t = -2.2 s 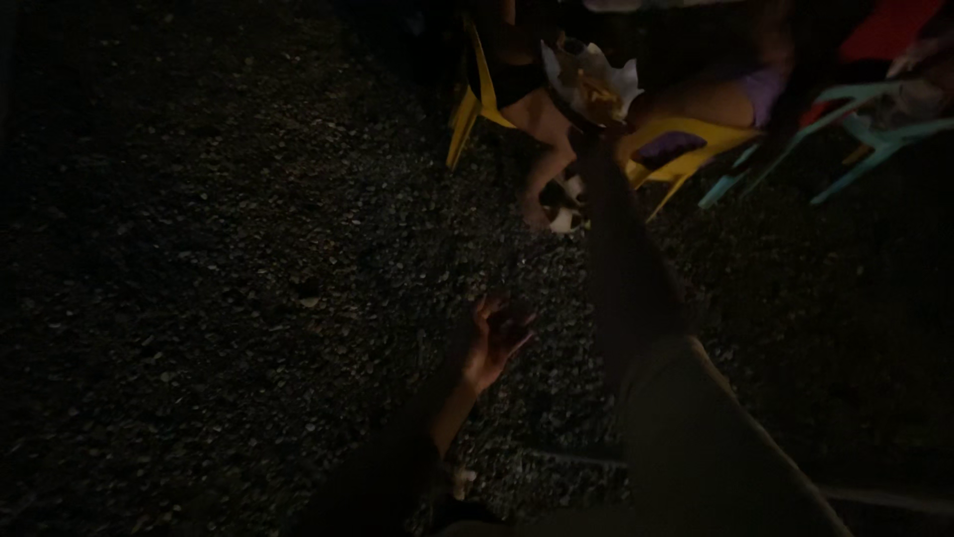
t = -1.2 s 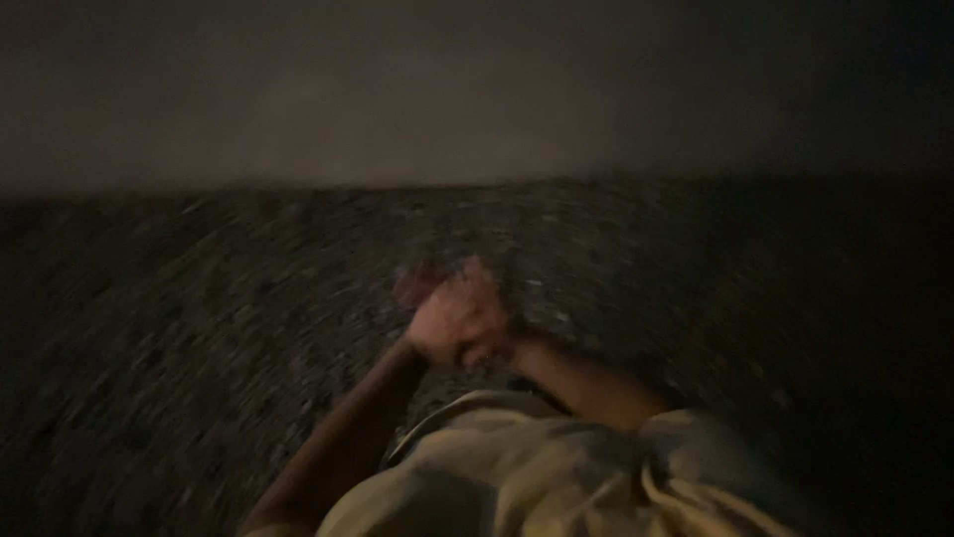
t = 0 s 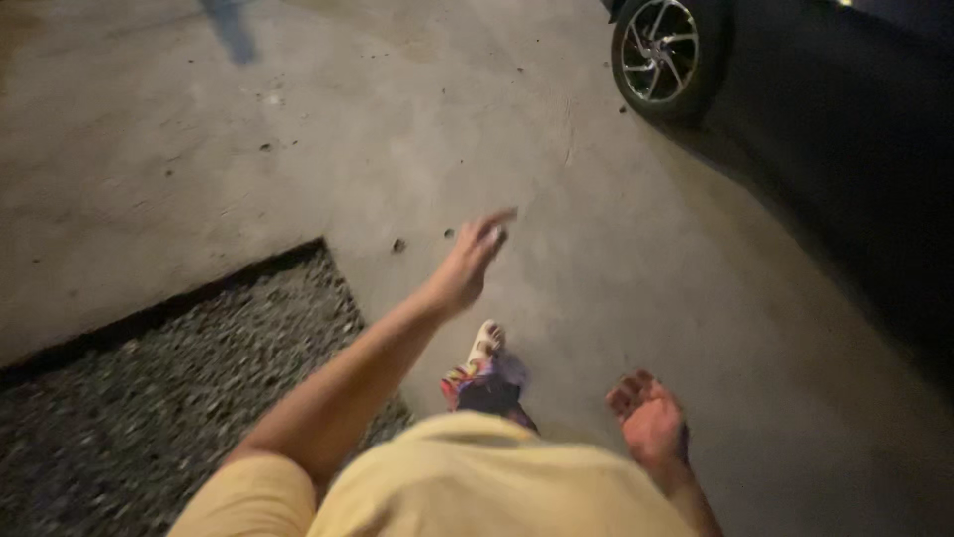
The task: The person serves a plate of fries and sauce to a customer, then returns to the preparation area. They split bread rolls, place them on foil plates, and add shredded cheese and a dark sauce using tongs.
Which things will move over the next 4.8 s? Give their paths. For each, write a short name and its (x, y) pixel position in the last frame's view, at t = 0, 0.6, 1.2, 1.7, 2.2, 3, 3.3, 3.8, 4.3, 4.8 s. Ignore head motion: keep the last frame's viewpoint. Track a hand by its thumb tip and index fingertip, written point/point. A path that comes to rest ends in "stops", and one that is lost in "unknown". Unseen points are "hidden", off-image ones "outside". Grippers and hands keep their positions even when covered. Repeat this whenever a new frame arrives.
left hand: (493, 249)/(514, 230) (349, 34)/(358, 45) outside outside outside outside outside outside outside outside
right hand: (653, 383)/(636, 374) outside outside outside outside outside outside outside outside outside

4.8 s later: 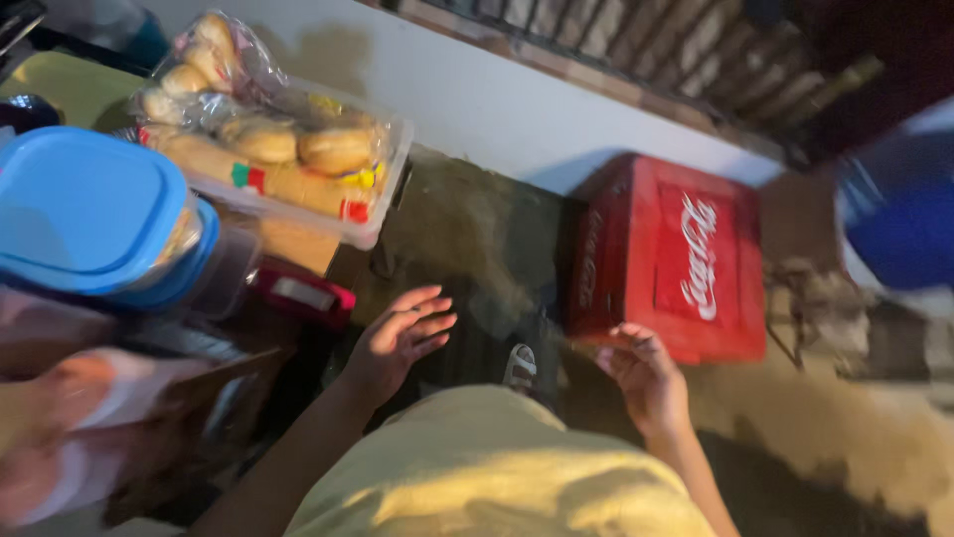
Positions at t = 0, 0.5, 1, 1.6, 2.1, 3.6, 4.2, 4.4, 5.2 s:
left hand: (412, 314)/(434, 293) (445, 149)/(447, 152) (314, 108)/(249, 75) (317, 71)/(291, 93) (97, 67)/(57, 92) outside outside outside (98, 86)/(91, 116)
right hand: (649, 336)/(632, 323) (538, 109)/(526, 120) (365, 1)/(350, 6) (109, 71)/(126, 100) outside outside outside outside outside

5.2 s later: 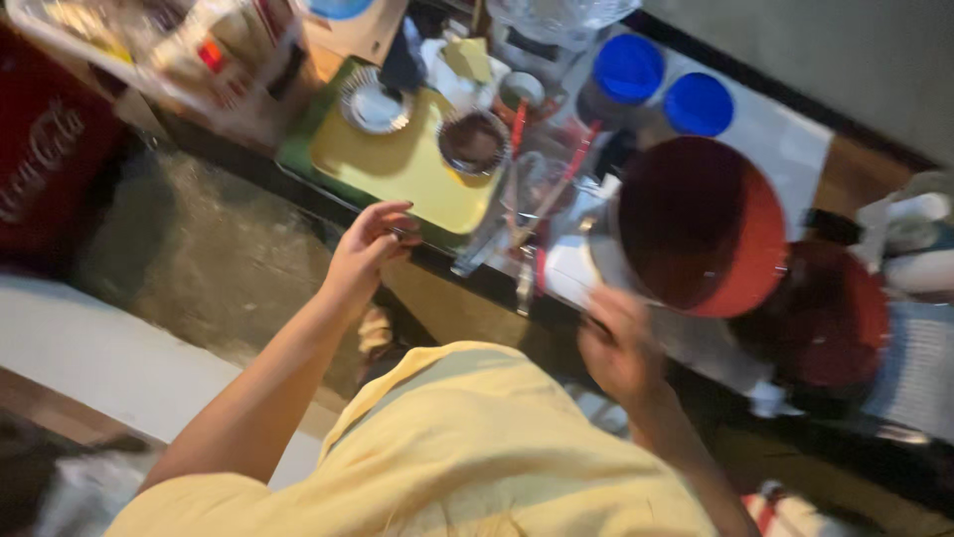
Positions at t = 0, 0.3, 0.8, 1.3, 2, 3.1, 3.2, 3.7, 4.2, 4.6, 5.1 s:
red-tipped metal tongs: (537, 182) (548, 191) (560, 211) (557, 210) (459, 237) (506, 224) (508, 227) (854, 486) outside (873, 491) outside
fluted foil plate: (377, 101) (382, 110) (370, 152) (360, 154) stops
fluted foil plate: (473, 143) (473, 143) (473, 143) (475, 160) (433, 200) (448, 205) (447, 203) (423, 208) (435, 212) stops
left hand: (399, 241)/(406, 207) (391, 196)/(394, 156) (373, 241)/(387, 202) (445, 240)/(460, 205) (392, 278)/(398, 254) (395, 266)/(414, 239) (395, 262)/(412, 238) (372, 255)/(393, 235) (421, 232)/(433, 211) (438, 250)/(455, 233) (451, 264)/(466, 255)
right hand: (590, 320)/(596, 303) (510, 242)/(532, 231) (518, 253)/(546, 248) (531, 251)/(546, 248) (476, 297)/(499, 245) (498, 283)/(548, 247) (495, 296)/(550, 258) (752, 510)/outside outside (835, 489)/(898, 496) outside

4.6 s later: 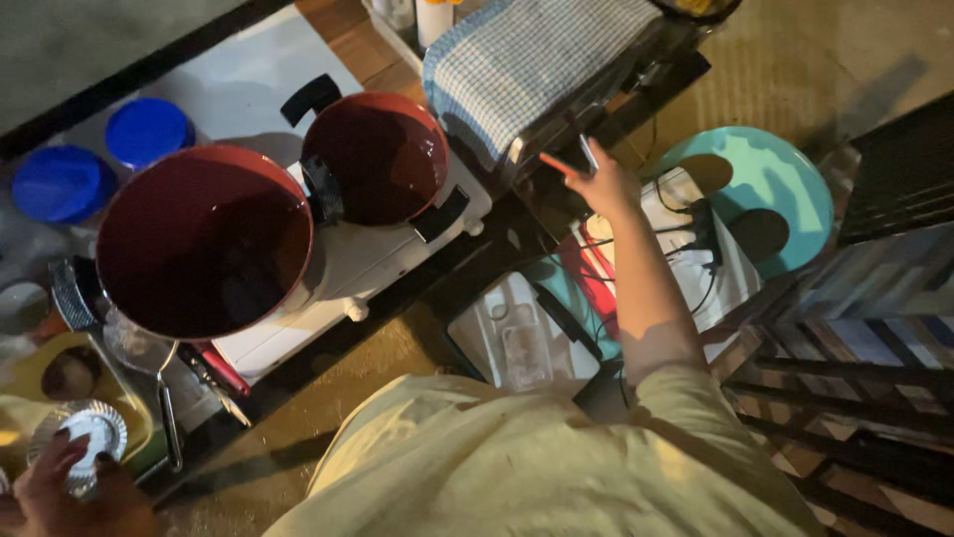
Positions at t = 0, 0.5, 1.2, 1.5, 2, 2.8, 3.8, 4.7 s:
red-tipped metal tongs: (574, 158) (606, 175) (507, 238) (168, 398) (77, 435) (432, 240) (616, 111) (451, 259)
round bread roll: hidden (573, 141) (364, 220) outside outside outside stops
left hand: (98, 462)/(67, 450) (143, 443)/(127, 432) (31, 511)/outside outside outside outside (83, 396)/(112, 367) outside
right hand: (567, 182)/(593, 138) (612, 222)/(638, 185) (553, 310)/(540, 255) (224, 434)/(207, 377) (138, 450)/(104, 401) (421, 344)/(440, 300) (601, 132)/(635, 95) (489, 309)/(482, 244)

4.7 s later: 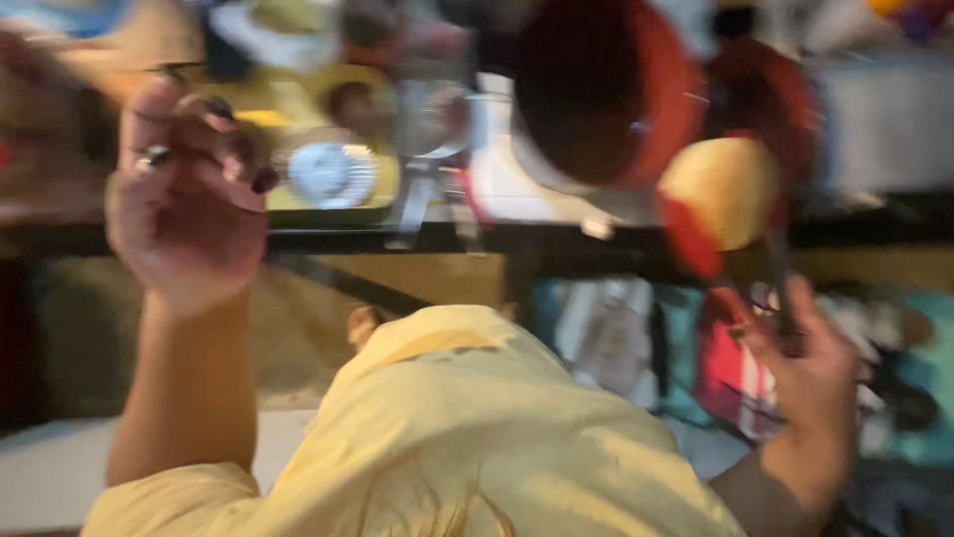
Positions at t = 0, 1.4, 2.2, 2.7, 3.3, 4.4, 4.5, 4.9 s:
red-tipped metal tongs: (733, 268) (816, 347) (847, 305) outside (430, 171) (419, 159) (416, 156) (419, 150)
fluted foil plate: (329, 175) (329, 175) (329, 175) (329, 175) (329, 175) (323, 163) (321, 165) (317, 157)
split bread roll: (720, 191) (325, 166) (325, 166) (325, 166) (325, 166) (310, 159) stops
yellow paper note: (288, 2) (288, 2) (288, 2) (288, 2) (288, 2) (288, 2) (288, 2) outside
left hand: (155, 172)/(176, 129) (219, 166)/(242, 144) (483, 191)/(497, 175) (328, 225)/(321, 197) (223, 204)/(232, 162) (304, 193)/(289, 145) (298, 176)/(286, 133) (342, 84)/(346, 44)
right hand: (741, 331)/(776, 277) (785, 342)/(773, 341) (809, 343)/(816, 328) (872, 283)/(884, 258) (463, 229)/(483, 175) (460, 196)/(463, 148) (454, 188)/(455, 139) (446, 191)/(455, 146)

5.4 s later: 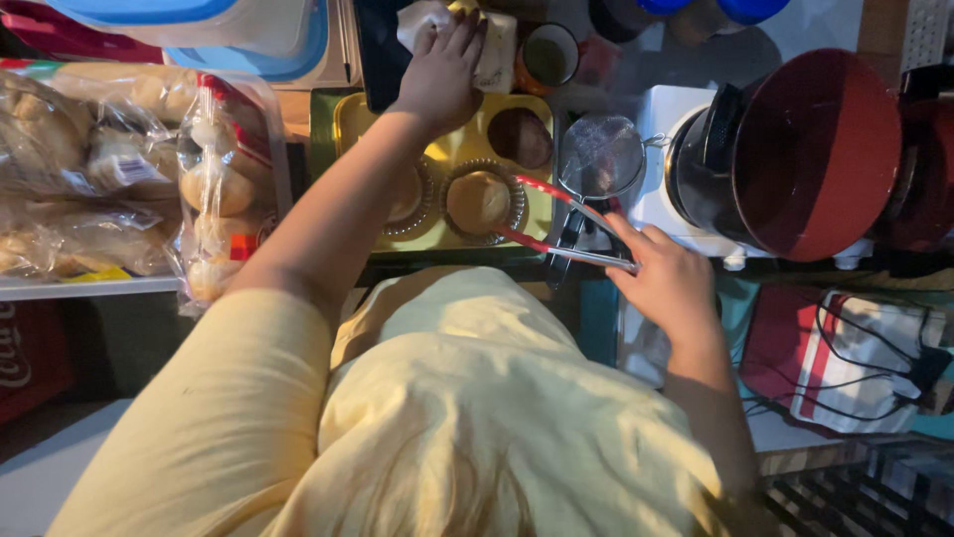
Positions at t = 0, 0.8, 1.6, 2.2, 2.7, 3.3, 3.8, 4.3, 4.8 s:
red-tipped metal tongs: (569, 224) (547, 194) (584, 169) (577, 206) (547, 137) (541, 120) (535, 114) (448, 185) (454, 152)
round bread roll: (404, 198) (404, 198) (404, 198) (404, 198) (404, 198) (404, 198) (404, 198) (404, 198) (382, 173)
split bread roll: (479, 201) (479, 187) (487, 179) (493, 183) (474, 175) (474, 163) (473, 154) (467, 160) (467, 160)
left hand: (477, 90)/(477, 22) (444, 239)/(457, 194) (449, 245)/(464, 209) (476, 224)/(488, 163) (455, 249)/(468, 208) (486, 257)/(489, 198) (486, 253)/(488, 198) (379, 259)/(372, 222) (393, 248)/(380, 192)
right hand: (609, 275)/(610, 213) (602, 235)/(597, 184) (619, 224)/(633, 175) (611, 253)/(625, 196) (604, 169)/(592, 123) (593, 149)/(582, 102) (590, 147)/(578, 98) (503, 211)/(479, 154) (514, 183)/(495, 134)

